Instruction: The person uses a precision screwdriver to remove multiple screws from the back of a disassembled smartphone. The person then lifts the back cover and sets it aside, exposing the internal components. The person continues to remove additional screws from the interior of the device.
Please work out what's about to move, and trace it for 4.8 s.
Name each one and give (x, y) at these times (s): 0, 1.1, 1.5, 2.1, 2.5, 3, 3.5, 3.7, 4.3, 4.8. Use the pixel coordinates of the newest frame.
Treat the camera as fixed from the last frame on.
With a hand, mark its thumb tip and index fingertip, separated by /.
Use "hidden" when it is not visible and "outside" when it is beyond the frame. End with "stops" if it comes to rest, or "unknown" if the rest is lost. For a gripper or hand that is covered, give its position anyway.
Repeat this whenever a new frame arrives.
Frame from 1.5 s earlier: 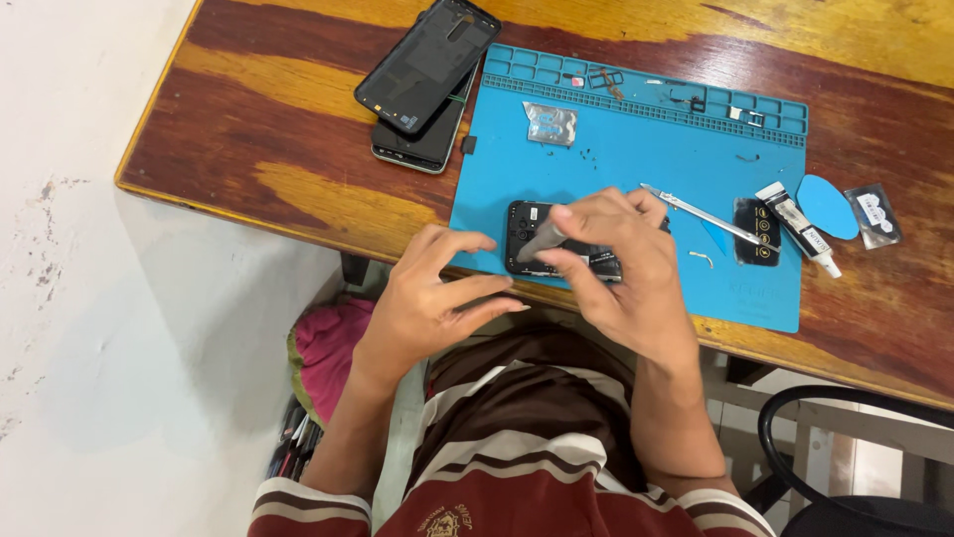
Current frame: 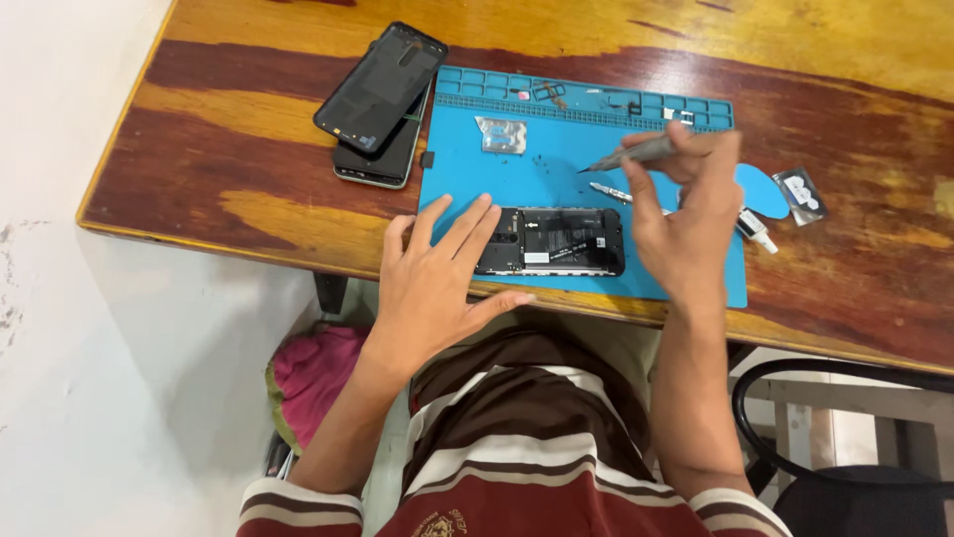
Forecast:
grey precision screwdriver: (634, 152) (629, 171) (588, 223) (555, 219) (547, 215) (548, 211) (537, 207) (539, 208) (551, 183) (542, 181)
left hand: (529, 300)/(489, 213) (535, 202)/(522, 199) (474, 193)/(481, 208) (440, 192)/(463, 212) (444, 191)/(467, 208) (432, 186)/(452, 214) (430, 178)/(455, 214) (434, 181)/(455, 212) (499, 251)/(469, 215) (513, 283)/(481, 241)
right hand: (630, 157)/(672, 144) (631, 179)/(691, 163) (585, 231)/(656, 218) (552, 231)/(620, 217) (547, 229)/(613, 211) (547, 226)/(616, 215) (536, 220)/(600, 206) (538, 222)/(600, 205) (546, 197)/(591, 165) (537, 190)/(568, 157)

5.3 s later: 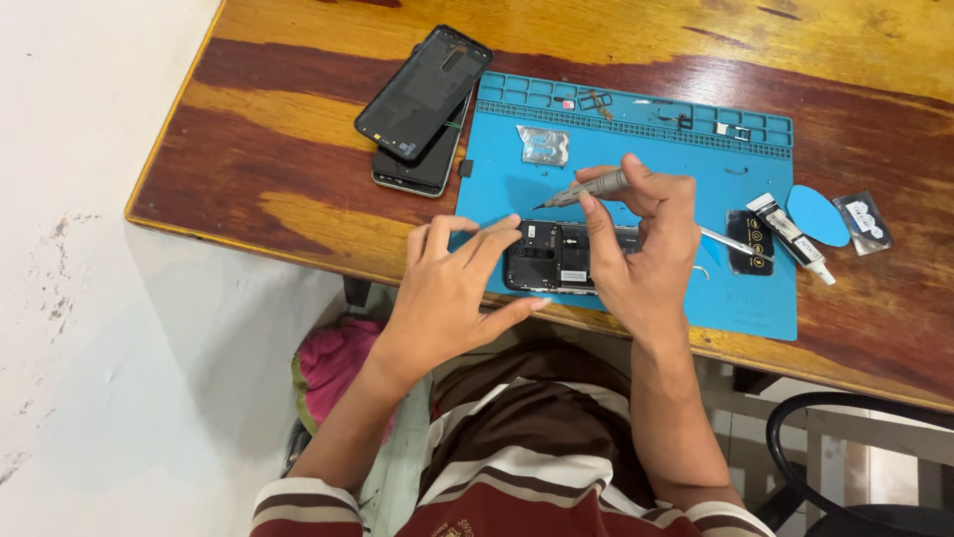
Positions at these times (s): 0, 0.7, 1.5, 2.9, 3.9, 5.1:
grey precision screwdriver: (589, 188) (567, 198) (571, 199) (526, 197) (544, 187) (639, 166)
left hand: (541, 307)/(511, 236) (532, 292)/(505, 245) (529, 287)/(505, 254) (529, 287)/(510, 248) (549, 276)/(503, 214) (528, 285)/(510, 224)
right hand: (585, 195)/(624, 167) (562, 208)/(595, 173) (565, 209)/(599, 174) (535, 229)/(526, 182) (534, 206)/(553, 158) (633, 166)/(672, 170)

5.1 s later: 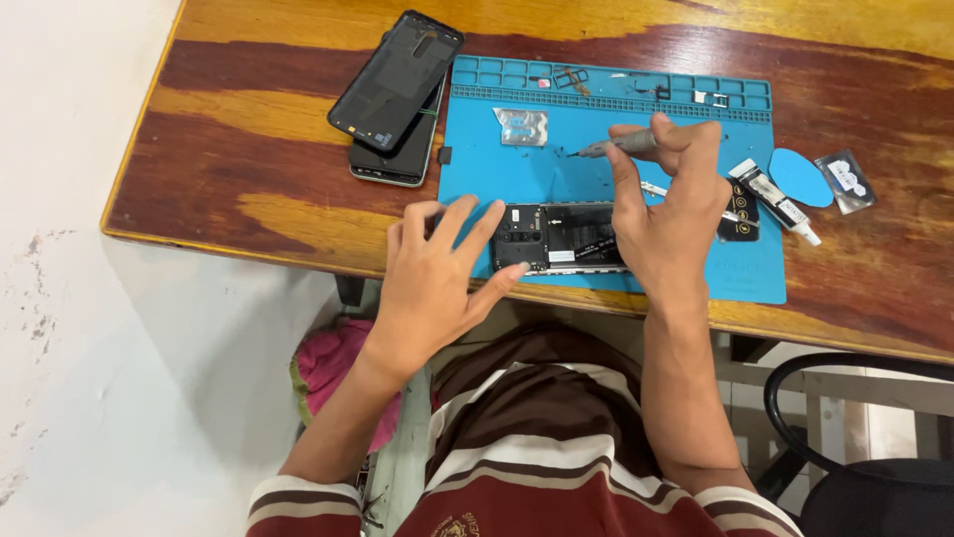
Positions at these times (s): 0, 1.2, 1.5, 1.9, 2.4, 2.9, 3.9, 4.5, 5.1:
grey precision screwdriver: (622, 143) (609, 159) (623, 142) (627, 141) (613, 151) (610, 158) (547, 199) (571, 185) (560, 178)
left hand: (519, 271)/(496, 211) (526, 203)/(520, 187) (553, 256)/(514, 163) (542, 228)/(514, 168) (542, 212)/(522, 166) (529, 198)/(520, 196) (446, 184)/(467, 214) (517, 214)/(509, 209) (539, 255)/(526, 210)
right hand: (615, 143)/(655, 145) (608, 160)/(667, 144) (619, 143)/(658, 131) (622, 137)/(664, 125) (616, 149)/(668, 137) (617, 156)/(673, 145) (549, 211)/(614, 195) (572, 198)/(613, 161) (555, 186)/(572, 145)

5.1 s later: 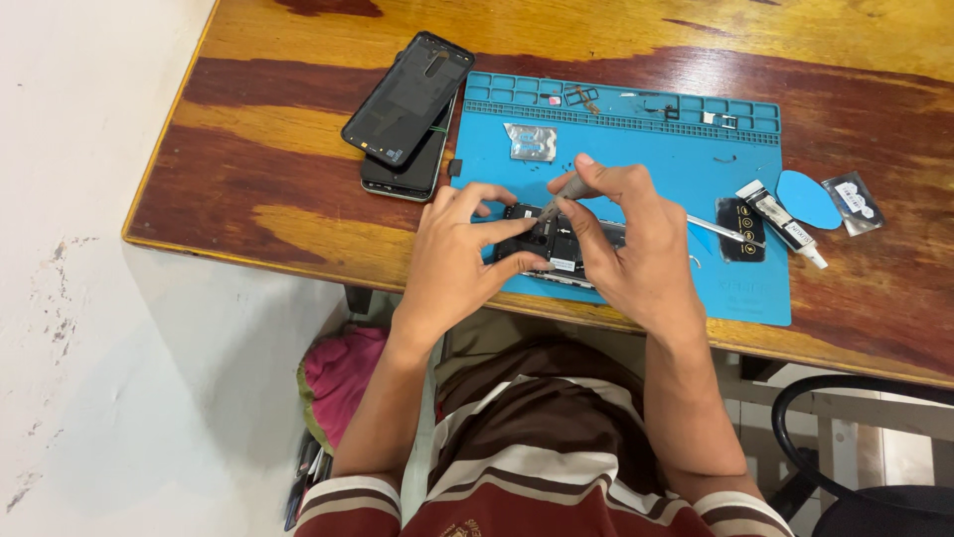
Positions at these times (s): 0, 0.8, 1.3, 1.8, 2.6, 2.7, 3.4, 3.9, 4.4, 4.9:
grey precision screwdriver: (566, 194) (548, 197) (558, 188) (577, 182) (760, 195) (757, 198) (744, 212) (695, 225) (712, 245) (693, 262)
opened black smartphone with exposed battery: (568, 249) (568, 249) (568, 249) (569, 249) (593, 254) stops
left hand: (545, 268)/(533, 224) (482, 192)/(498, 183) (486, 192)/(496, 189) (540, 301)/(519, 252) (542, 175)/(552, 160) (540, 172)/(549, 164) (596, 176)/(590, 181) (595, 188)/(597, 212) (628, 237)/(623, 233) (623, 287)/(621, 277)
right hand: (562, 201)/(579, 162) (547, 230)/(552, 165) (549, 222)/(565, 166) (559, 196)/(593, 146) (745, 199)/(820, 181) (735, 200)/(810, 183) (728, 213)/(817, 210) (678, 230)/(768, 233) (698, 256)/(784, 244) (687, 273)/(741, 241)

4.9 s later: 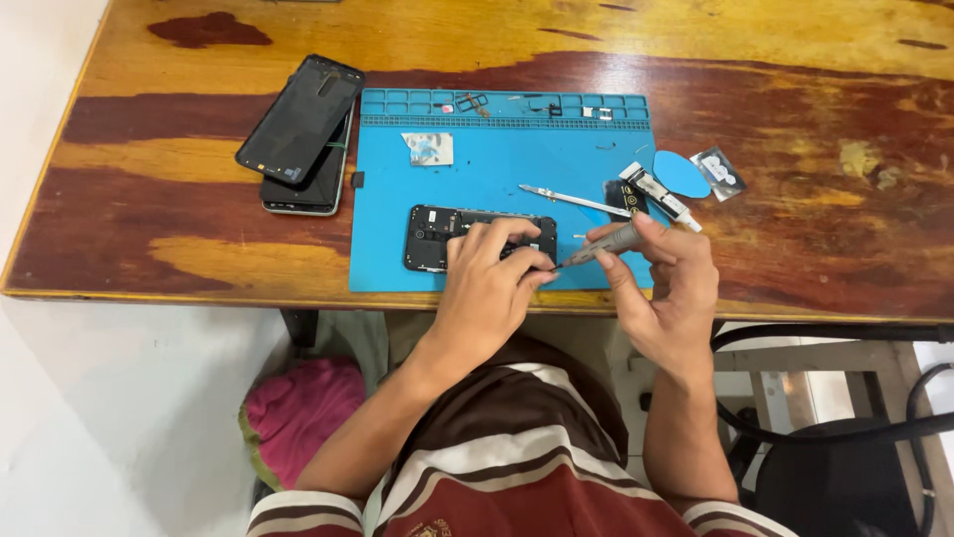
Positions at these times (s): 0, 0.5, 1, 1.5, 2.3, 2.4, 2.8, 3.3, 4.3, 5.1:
grey precision screwdriver: (604, 246) (614, 256) (610, 256) (606, 262) (595, 266) (595, 267) (597, 265) (589, 263) (590, 262) (608, 246)
left hand: (550, 279)/(547, 270) (537, 274)/(527, 263) (538, 276)/(527, 267) (557, 311)/(544, 279) (557, 313)/(546, 278) (558, 313)/(547, 278) (558, 313)/(546, 279) (559, 308)/(539, 272) (508, 298)/(460, 196) (451, 152)/(436, 147)
right hand: (602, 257)/(639, 220) (610, 268)/(666, 241) (607, 267)/(666, 242) (602, 279)/(639, 237) (588, 280)/(613, 244) (588, 279)/(618, 245) (587, 279)/(615, 242) (589, 275)/(605, 241) (580, 275)/(605, 244) (601, 258)/(640, 222)

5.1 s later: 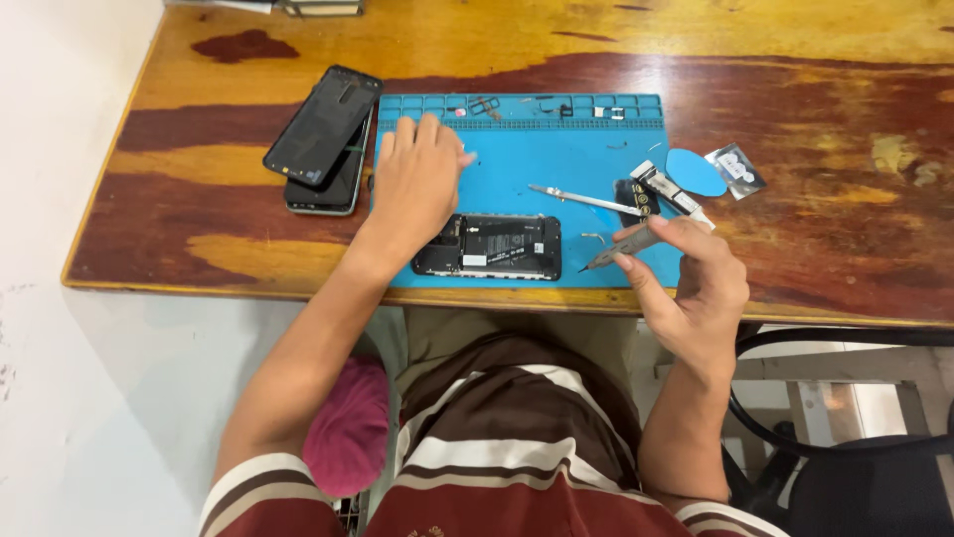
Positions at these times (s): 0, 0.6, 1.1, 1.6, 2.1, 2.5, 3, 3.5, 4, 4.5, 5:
grey precision screwdriver: (623, 246) (629, 254) (606, 243) (624, 220) (600, 210) (599, 224) (587, 228) (594, 223) (597, 212) (585, 207) (580, 197)
left hand: (471, 155)/(456, 150) (505, 207)/(517, 227) (516, 217)/(530, 240) (551, 220)/(553, 221) (553, 270)/(558, 230) (557, 279)/(559, 240) (557, 275)/(551, 220) (570, 279)/(545, 241) (576, 296)/(547, 239) (573, 295)/(550, 252) (561, 294)/(549, 272)
right hand: (617, 258)/(654, 221) (622, 261)/(700, 251) (600, 254)/(674, 247) (617, 230)/(677, 213) (597, 221)/(625, 184) (595, 239)/(623, 203) (584, 254)/(598, 206) (583, 250)/(612, 200) (592, 222)/(612, 186) (573, 225)/(595, 179) (563, 210)/(590, 167)

